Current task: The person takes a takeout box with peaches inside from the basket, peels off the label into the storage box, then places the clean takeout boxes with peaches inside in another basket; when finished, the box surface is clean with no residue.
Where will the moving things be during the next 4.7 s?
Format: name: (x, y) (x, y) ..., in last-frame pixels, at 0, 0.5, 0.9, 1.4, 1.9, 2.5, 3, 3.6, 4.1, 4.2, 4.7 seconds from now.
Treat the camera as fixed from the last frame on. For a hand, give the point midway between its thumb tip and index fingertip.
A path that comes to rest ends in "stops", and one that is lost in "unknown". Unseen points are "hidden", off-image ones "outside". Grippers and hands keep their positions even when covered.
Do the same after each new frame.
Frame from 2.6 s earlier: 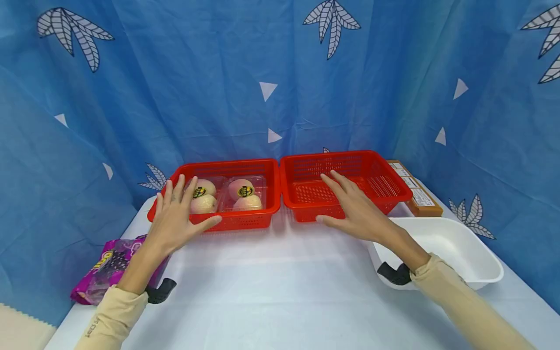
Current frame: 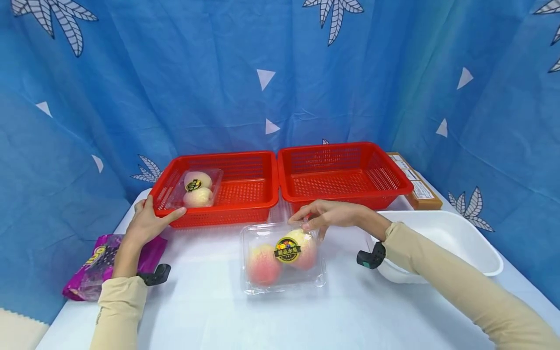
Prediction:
black and yellow sticker label: (287, 250) (286, 239) (285, 239) (284, 239) (289, 238) (385, 238) (397, 249) stops
left hand: (164, 202) (176, 205) (263, 244) (267, 244) unknown
right hand: (296, 227) (292, 226) (286, 236) (286, 237) (294, 235) (383, 233) (397, 246) (392, 253) (382, 243) (374, 234) (296, 227)

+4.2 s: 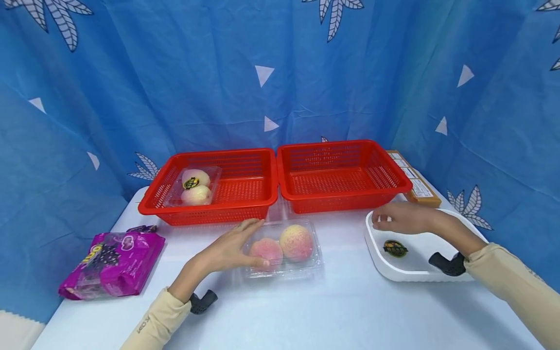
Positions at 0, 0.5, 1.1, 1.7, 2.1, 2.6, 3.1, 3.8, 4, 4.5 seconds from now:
clear plastic box of peaches: (282, 249) (282, 249) (290, 260) (348, 209) (369, 157) (362, 163) (356, 169) stops
left hand: (265, 242) (265, 243) (268, 247) (276, 184) (288, 183) unknown
right hand: (372, 232) (294, 225) (311, 244) (381, 212) (395, 161) (377, 161) (376, 167) (353, 168) (337, 171) (273, 177)

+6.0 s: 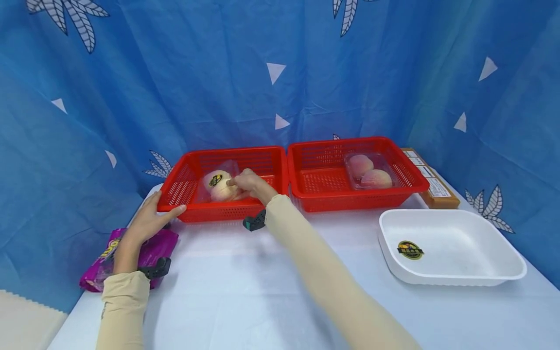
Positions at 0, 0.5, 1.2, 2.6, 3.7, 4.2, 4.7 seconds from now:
clear plastic box of peaches: (220, 184) (238, 165) (298, 250) (303, 253) stops
black and yellow sticker label: (216, 180) (236, 160) (308, 246) (309, 240) (315, 218) (404, 225) (449, 246)
left hand: (169, 199) (170, 199) (170, 198) (292, 241) stops
right hand: (228, 185) (256, 154) (316, 222) (318, 244) (318, 212) (405, 218) (449, 242)

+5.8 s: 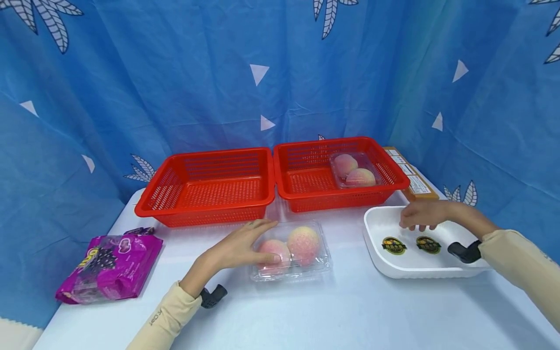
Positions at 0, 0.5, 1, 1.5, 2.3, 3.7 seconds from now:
clear plastic box of peaches: (290, 252) (290, 252) (292, 255) (303, 263) (350, 175) hidden
left hand: (278, 241) (278, 242) (280, 244) (273, 204) unknown
right hand: (401, 230) (315, 222) (309, 233) (334, 248) (383, 179) unknown

